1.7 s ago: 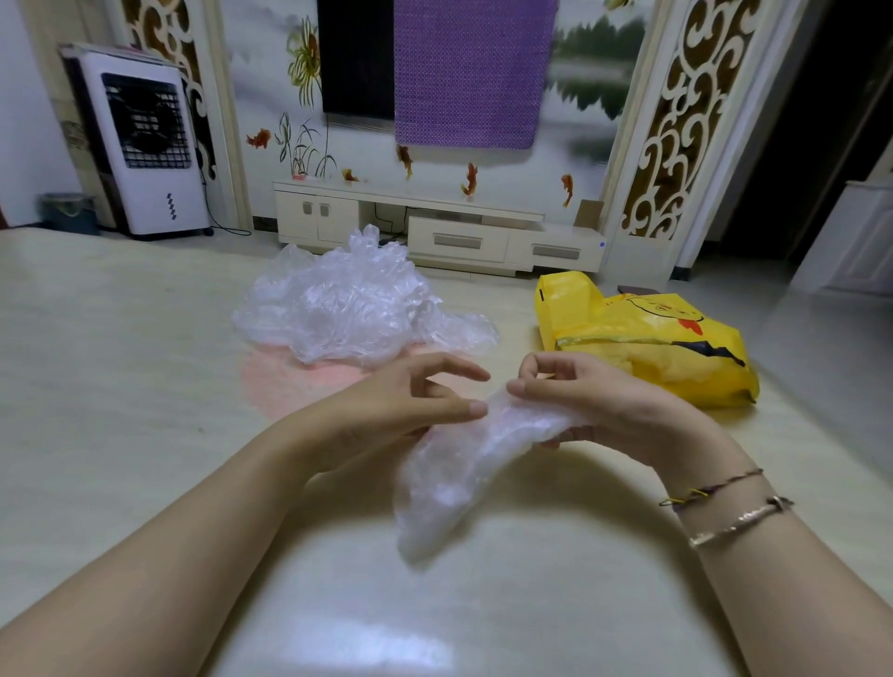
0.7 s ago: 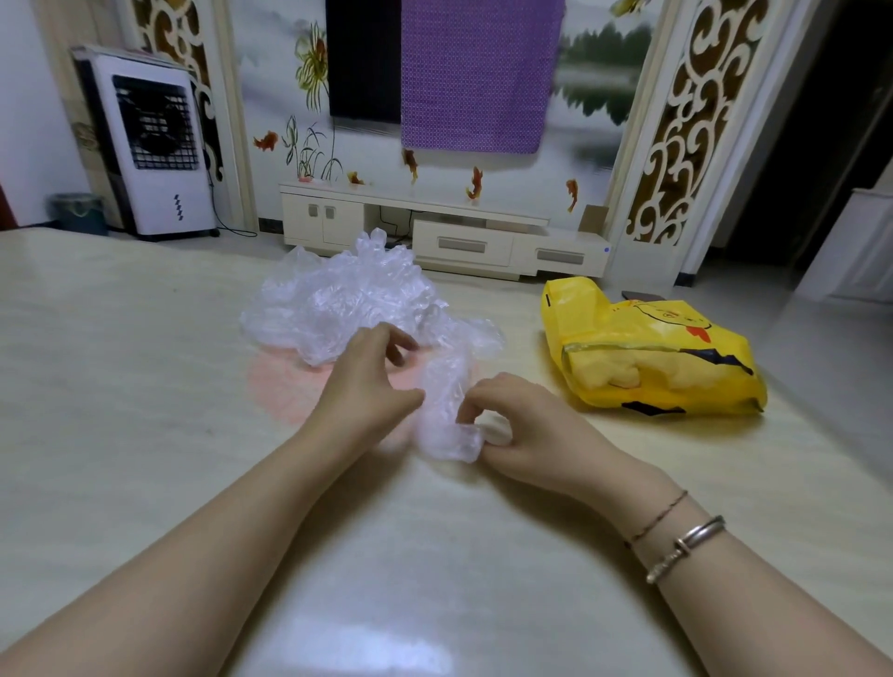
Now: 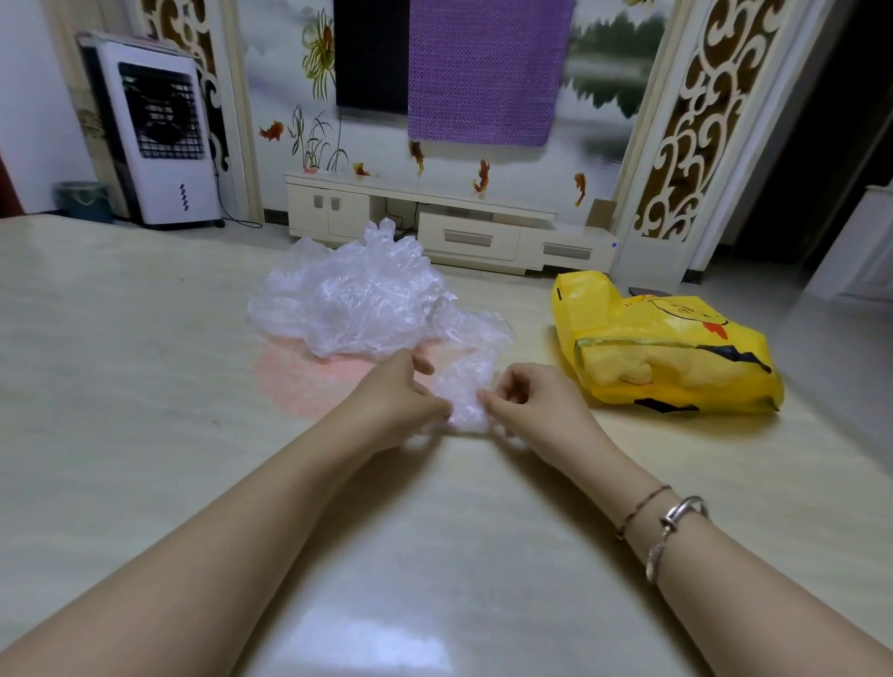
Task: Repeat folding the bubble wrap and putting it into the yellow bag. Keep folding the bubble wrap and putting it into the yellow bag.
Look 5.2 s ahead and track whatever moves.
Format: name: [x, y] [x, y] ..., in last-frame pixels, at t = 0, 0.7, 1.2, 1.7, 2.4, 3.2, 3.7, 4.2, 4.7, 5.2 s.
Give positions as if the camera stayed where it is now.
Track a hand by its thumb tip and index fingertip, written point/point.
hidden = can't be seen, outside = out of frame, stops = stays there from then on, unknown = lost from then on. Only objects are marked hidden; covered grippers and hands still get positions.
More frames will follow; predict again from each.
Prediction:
clear crumpled plastic wrap piece: [462, 395] [470, 390] [471, 404] [515, 399] hidden hidden hidden hidden hidden hidden
clear crumpled plastic wrap piece: [474, 328] [474, 328] [474, 328] [474, 328] [474, 328] [474, 328] [466, 323] [488, 341] [471, 362] [483, 372]
left hand: [452, 402]/[435, 369] [466, 392]/[440, 345] [445, 404]/[449, 404] [467, 371]/[467, 374] [592, 374]/[596, 366] [424, 357]/[445, 354] [393, 340]/[417, 338] [431, 341]/[429, 343] [474, 346]/[470, 334] [486, 361]/[474, 362]
right hand: [479, 393]/[500, 408] [489, 414]/[472, 409] [481, 391]/[498, 396] [539, 404]/[536, 385] [602, 385]/[582, 362] [588, 363]/[558, 369] [457, 345]/[460, 350] [516, 328]/[494, 333] [501, 378]/[496, 368] [482, 352]/[498, 361]

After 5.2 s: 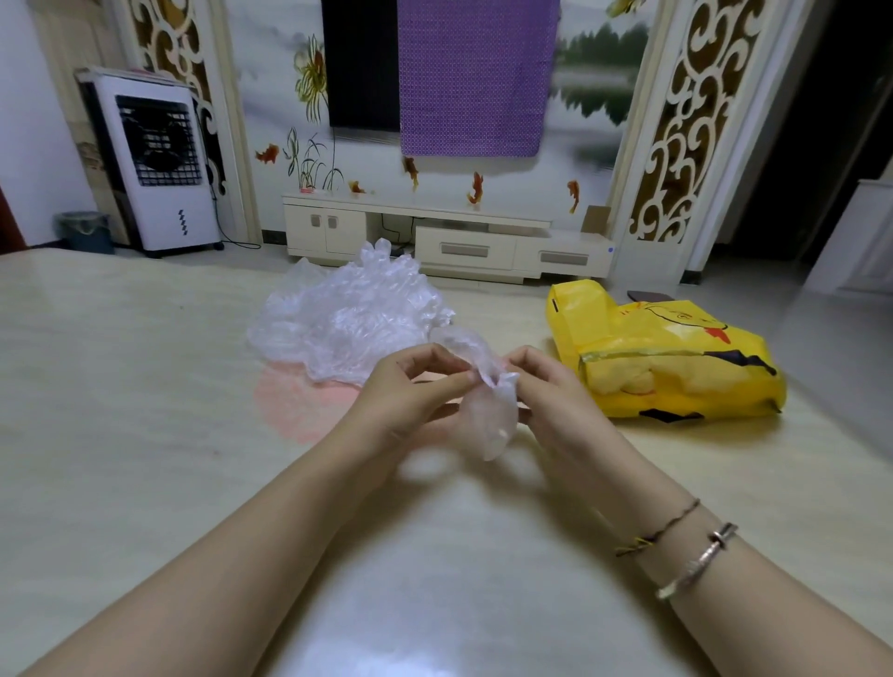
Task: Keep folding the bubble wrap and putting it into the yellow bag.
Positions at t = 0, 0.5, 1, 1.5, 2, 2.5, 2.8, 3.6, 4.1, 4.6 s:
clear crumpled plastic wrap piece: [484, 391] [493, 373] [515, 358] [503, 423] [462, 393] [470, 385] [475, 383] [475, 436] [476, 428] [482, 443]
left hand: [486, 381]/[474, 382] [477, 380]/[465, 373] [459, 372]/[456, 364] [472, 332]/[488, 363] [428, 321]/[409, 329] [383, 337]/[388, 364] [434, 362]/[409, 338] [465, 429]/[461, 403] [477, 433]/[465, 380] [476, 487]/[462, 417]
right hand: [482, 371]/[498, 379] [507, 343]/[484, 373] [560, 340]/[537, 345] [507, 342]/[518, 357] [504, 383]/[494, 395] [521, 354]/[524, 368] [528, 379]/[529, 362] [488, 423]/[484, 402] [482, 452]/[491, 373] [542, 458]/[514, 423]

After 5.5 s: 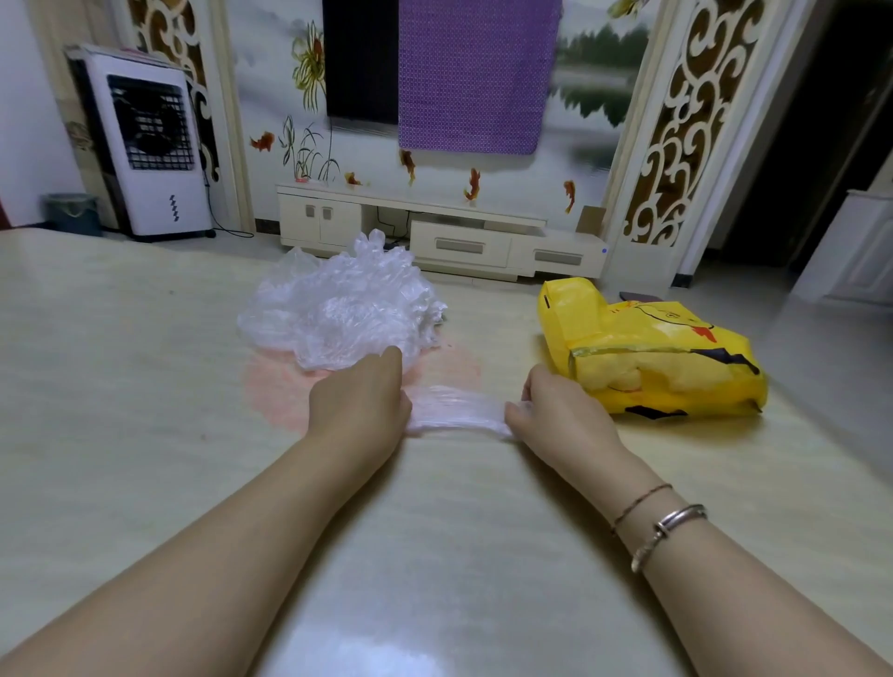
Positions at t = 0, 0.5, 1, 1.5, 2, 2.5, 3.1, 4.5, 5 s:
clear crumpled plastic wrap piece: [458, 412] [465, 416] [448, 414] [441, 418] [448, 400] [445, 404] [454, 393] [588, 413] hidden
left hand: [390, 380]/[392, 369] [469, 339]/[464, 331] [444, 388]/[443, 362] [423, 377]/[405, 330] [434, 349]/[434, 385] [427, 404]/[415, 372] [453, 417]/[438, 358] [505, 382]/[487, 378] [581, 376]/[579, 382]
right hand: [513, 394]/[530, 392] [511, 385]/[538, 381] [506, 381]/[517, 334] [479, 442]/[461, 432] [458, 401]/[476, 432] [470, 400]/[461, 385] [476, 423]/[451, 406] [595, 414]/[587, 407] [595, 355]/[580, 348]

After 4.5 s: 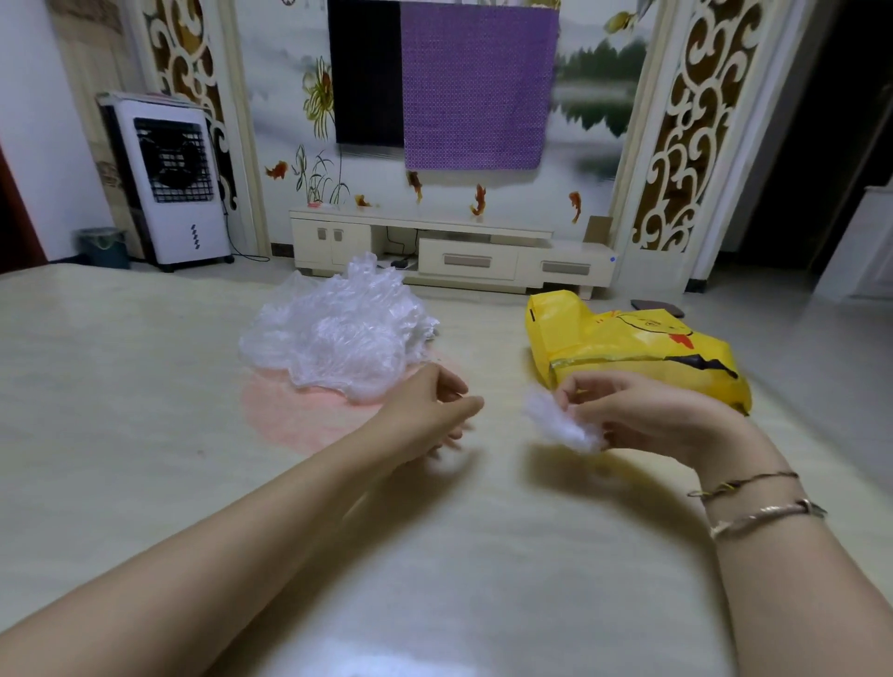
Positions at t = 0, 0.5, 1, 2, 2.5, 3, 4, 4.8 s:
clear crumpled plastic wrap piece: hidden hidden hidden [434, 380] [469, 385] [470, 440] [446, 436] [450, 447]
left hand: [481, 393]/[466, 390] [559, 386]/[556, 391] [558, 401]/[558, 397] [432, 386]/[430, 367] [414, 374]/[415, 375] [448, 380]/[453, 394] [436, 431]/[438, 406] [437, 487]/[434, 435]
right hand: [569, 422]/[558, 415] [574, 365]/[560, 358] [583, 391]/[563, 368] [453, 389]/[452, 375] [527, 361]/[519, 361] [477, 350]/[480, 365] [459, 426]/[456, 392] [480, 483]/[461, 426]

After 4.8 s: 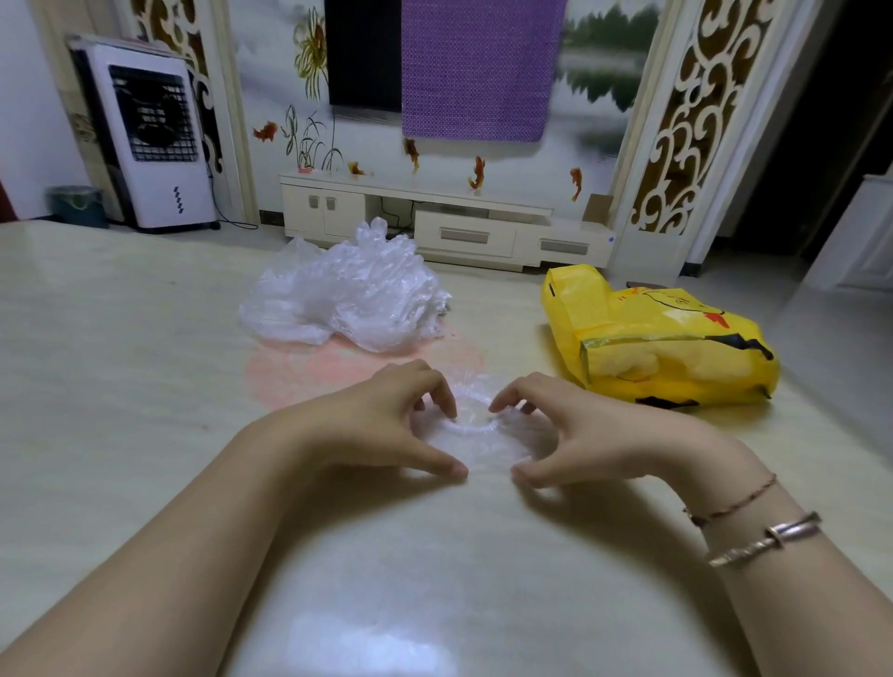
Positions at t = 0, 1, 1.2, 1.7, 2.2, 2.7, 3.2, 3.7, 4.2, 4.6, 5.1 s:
clear crumpled plastic wrap piece: [477, 427] [479, 400] [476, 400] [470, 395] [447, 404] [467, 386] [465, 397] [470, 394] stops
left hand: [467, 470]/[460, 414] [476, 386]/[476, 348] [464, 401]/[468, 359] [453, 380]/[455, 352] [420, 380]/[411, 361] [407, 362]/[449, 347] [430, 387]/[449, 396] [469, 354]/[458, 388] [441, 392]/[439, 366] [458, 423]/[461, 380] [447, 377]/[453, 382]
right hand: [511, 466]/[487, 405] [493, 394]/[484, 361] [489, 401]/[487, 360] [486, 401]/[483, 361] [462, 423]/[445, 384] [466, 399]/[467, 392] [501, 434]/[481, 419] [482, 390]/[496, 403] [480, 403]/[464, 398] [482, 411]/[465, 403] [483, 372]/[486, 395]

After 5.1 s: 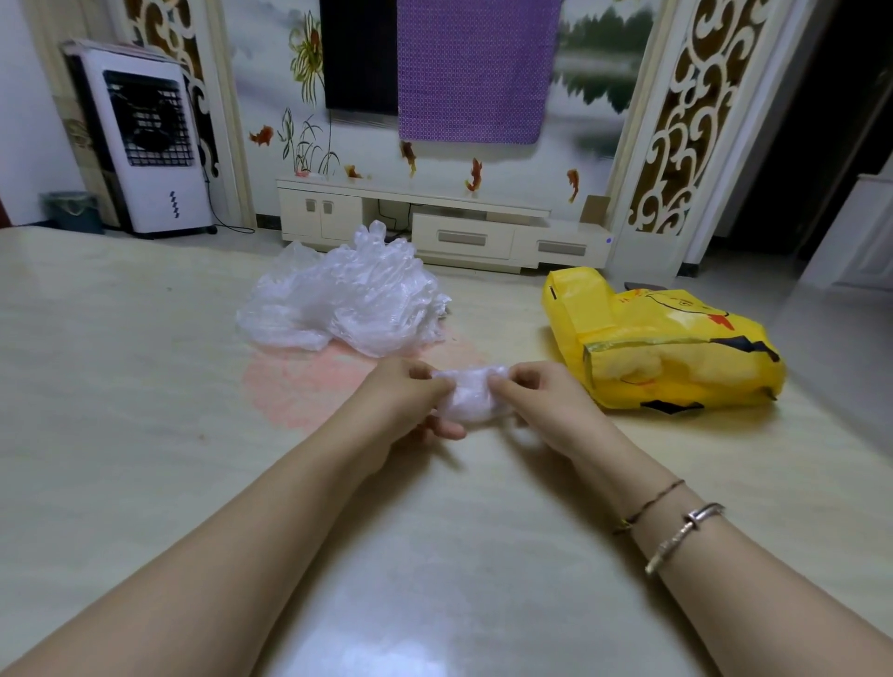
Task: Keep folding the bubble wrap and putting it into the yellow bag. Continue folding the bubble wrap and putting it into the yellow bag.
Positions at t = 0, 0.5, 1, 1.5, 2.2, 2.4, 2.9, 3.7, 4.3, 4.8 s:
clear crumpled plastic wrap piece: [470, 395] [465, 397] [479, 377] [608, 394] hidden hidden hidden hidden hidden hidden
left hand: [449, 382]/[455, 387] [426, 385]/[443, 376] [471, 349]/[467, 333] [570, 351]/[592, 386] [585, 361]/[607, 375] [583, 366]/[600, 372] [472, 332]/[492, 329] [367, 312]/[376, 307] [285, 304]/[263, 286] [317, 332]/[299, 324]
right hand: [486, 377]/[489, 400] [482, 384]/[491, 384] [494, 375]/[502, 355] [645, 403]/[627, 400] [603, 376]/[594, 388] [610, 375]/[603, 383] [620, 357]/[593, 367] [513, 382]/[477, 384] [496, 394]/[459, 400] [498, 395]/[463, 399]

